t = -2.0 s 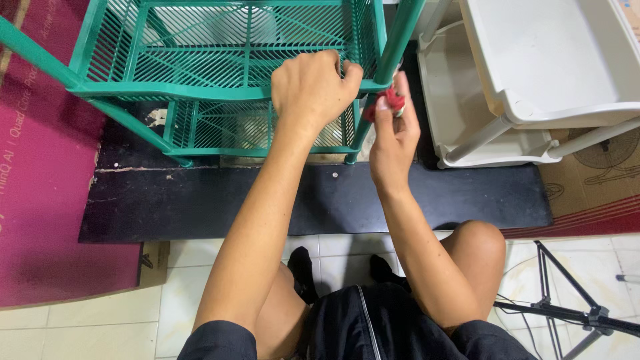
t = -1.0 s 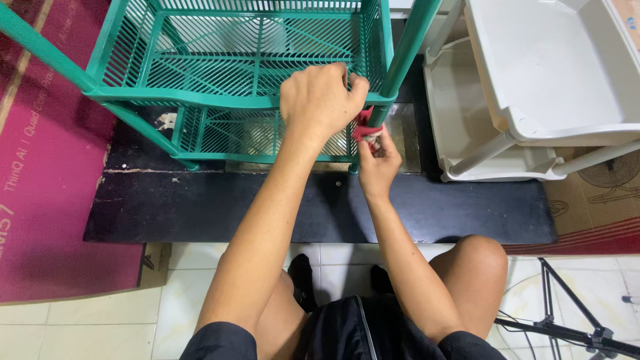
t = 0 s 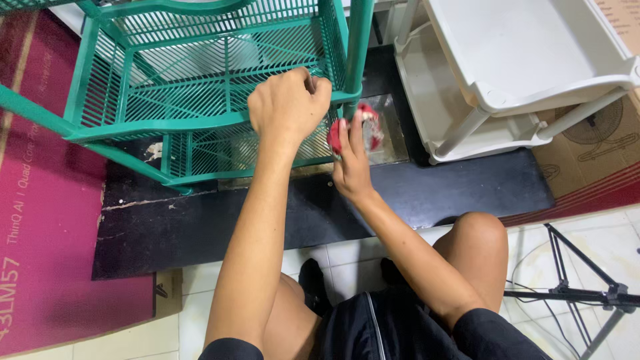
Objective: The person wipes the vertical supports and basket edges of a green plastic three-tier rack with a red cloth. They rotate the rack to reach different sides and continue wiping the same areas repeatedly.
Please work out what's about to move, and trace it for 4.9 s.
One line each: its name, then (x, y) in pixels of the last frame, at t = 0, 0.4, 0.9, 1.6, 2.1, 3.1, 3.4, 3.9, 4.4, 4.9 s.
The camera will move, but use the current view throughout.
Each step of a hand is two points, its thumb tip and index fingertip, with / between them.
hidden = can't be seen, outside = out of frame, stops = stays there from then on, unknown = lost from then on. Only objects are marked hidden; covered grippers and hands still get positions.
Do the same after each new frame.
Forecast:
green plastic three-tier rack: (225, 76) (225, 72) (225, 72) (247, 67) (265, 66) (218, 65) (204, 69) (191, 75) (186, 94) (192, 81)
red cloth: (352, 130) (341, 154) (361, 86) (346, 152) (350, 111) (336, 159) (343, 150) (348, 101) (329, 157) (348, 109)
left hand: (316, 80)/(308, 90) (316, 81)/(308, 91) (324, 40)/(327, 46) (360, 90)/(355, 64) (358, 88)/(355, 60) (354, 82)/(344, 66) (359, 78)/(346, 64) (357, 70)/(332, 62) (353, 68)/(330, 54) (355, 68)/(348, 79)
right hand: (338, 148)/(339, 116) (343, 174)/(336, 155) (379, 86)/(384, 69) (346, 155)/(345, 137) (349, 120)/(350, 99) (344, 165)/(337, 155) (344, 149)/(348, 133) (341, 113)/(352, 81) (330, 152)/(337, 133) (347, 107)/(356, 81)

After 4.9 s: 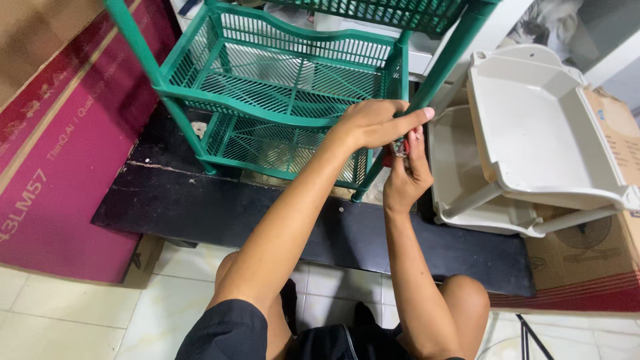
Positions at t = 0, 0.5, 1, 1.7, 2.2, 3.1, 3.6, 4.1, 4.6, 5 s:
green plastic three-tier rack: (292, 85) (301, 89) (306, 95) (306, 95) (307, 94) (311, 93) stops
red cloth: (399, 148) (373, 174) (369, 181) (380, 168) (363, 194) (375, 178) (373, 187) (392, 164) (368, 193) (401, 159)
left hand: (425, 117)/(407, 125) (429, 123)/(409, 117) (427, 121)/(406, 122) (427, 125)/(400, 129) (425, 124)/(402, 125) (427, 125)/(398, 131) (428, 125)/(400, 131) (424, 135)/(411, 118) (417, 140)/(406, 109) (422, 135)/(405, 113)
right hand: (398, 146)/(414, 128) (369, 177)/(384, 163) (368, 182)/(378, 171) (376, 168)/(394, 152) (367, 192)/(371, 183) (376, 173)/(385, 171) (375, 179)/(382, 183) (386, 158)/(399, 152) (366, 189)/(377, 186) (396, 153)/(405, 152)

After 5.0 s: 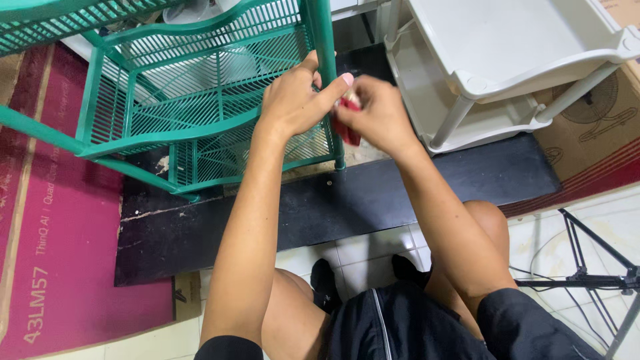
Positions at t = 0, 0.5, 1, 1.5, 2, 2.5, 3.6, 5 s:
red cloth: (347, 115) (339, 147) (344, 125) (339, 143) (341, 137) (341, 134) (342, 171) (346, 116)
left hand: (349, 82)/(327, 63) (349, 82)/(323, 74) (349, 82)/(323, 75) (351, 81)/(321, 70) (352, 80)/(324, 69) (349, 81)/(323, 76) (348, 82)/(328, 73) (334, 60)/(331, 64)
right hand: (338, 110)/(348, 105) (333, 145)/(343, 136) (338, 120)/(349, 118) (335, 139)/(345, 134) (340, 133)/(354, 129) (335, 132)/(343, 125) (340, 172)/(334, 168) (341, 102)/(343, 102)

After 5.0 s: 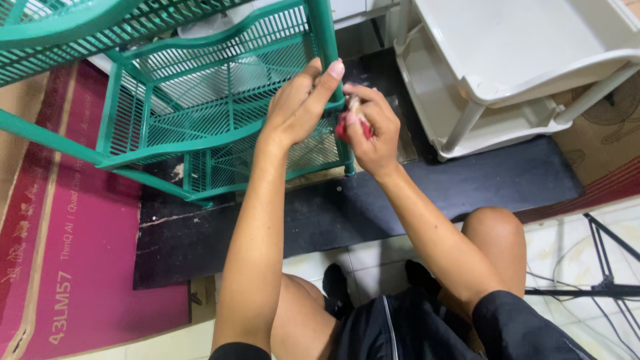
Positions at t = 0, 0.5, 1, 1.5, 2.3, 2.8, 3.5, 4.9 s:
green plastic three-tier rack: (226, 94) (221, 97) (216, 99) (215, 102) (219, 101) (224, 101) (221, 117) (307, 121)
red cloth: (350, 123) (345, 156) (336, 112) (324, 118) (326, 153) (338, 147) (373, 156) (390, 178)
left hand: (336, 68)/(334, 71) (339, 74)/(331, 67) (325, 68)/(321, 71) (302, 60)/(314, 44) (319, 69)/(316, 52) (326, 75)/(320, 54) (339, 127)/(322, 114) (260, 210)/(246, 201)
right hand: (345, 109)/(347, 110) (349, 160)/(344, 156) (344, 104)/(339, 84) (334, 113)/(337, 89) (321, 128)/(321, 119) (333, 145)/(333, 140) (373, 149)/(368, 133) (388, 160)/(394, 151)

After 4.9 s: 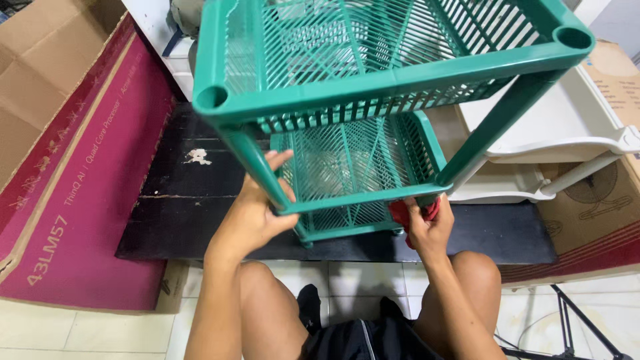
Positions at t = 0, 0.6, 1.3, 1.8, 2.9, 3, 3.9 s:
green plastic three-tier rack: (355, 145) (352, 115) (353, 113) (353, 110) (346, 119) (345, 120) (353, 118)
red cloth: (408, 212) (407, 193) (419, 217) (308, 154) (376, 162) (371, 170) (387, 166)
left hand: (295, 214)/(286, 202) (300, 174)/(291, 155) (285, 178)/(281, 154) (268, 131)/(285, 110) (273, 145)/(286, 131) (274, 148)/(283, 132) (368, 199)/(375, 171)
right hand: (410, 196)/(417, 189) (406, 181)/(415, 175) (435, 198)/(432, 186) (301, 169)/(318, 167) (386, 161)/(382, 152) (385, 162)/(379, 149) (394, 175)/(394, 156)

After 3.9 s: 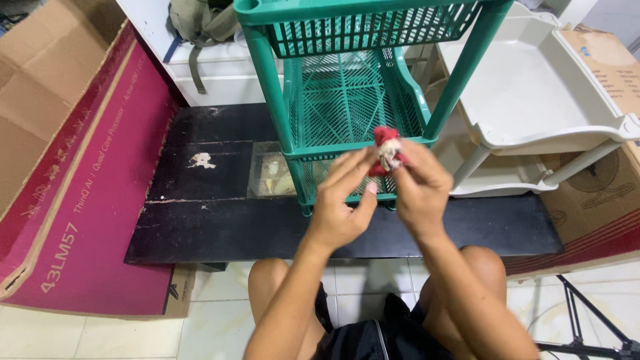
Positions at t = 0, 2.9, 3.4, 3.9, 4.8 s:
green plastic three-tier rack: (350, 108) (350, 108) (357, 108) (363, 109) (361, 112)
red cloth: (386, 151) (431, 123) (469, 45) (425, 123) (428, 111)
left hand: (370, 181)/(374, 155) (229, 51)/(237, 37) unknown
right hand: (393, 160)/(392, 141) (432, 125)/(440, 109) (458, 51)/(480, 26) (427, 119)/(424, 104) (434, 107)/(420, 94)

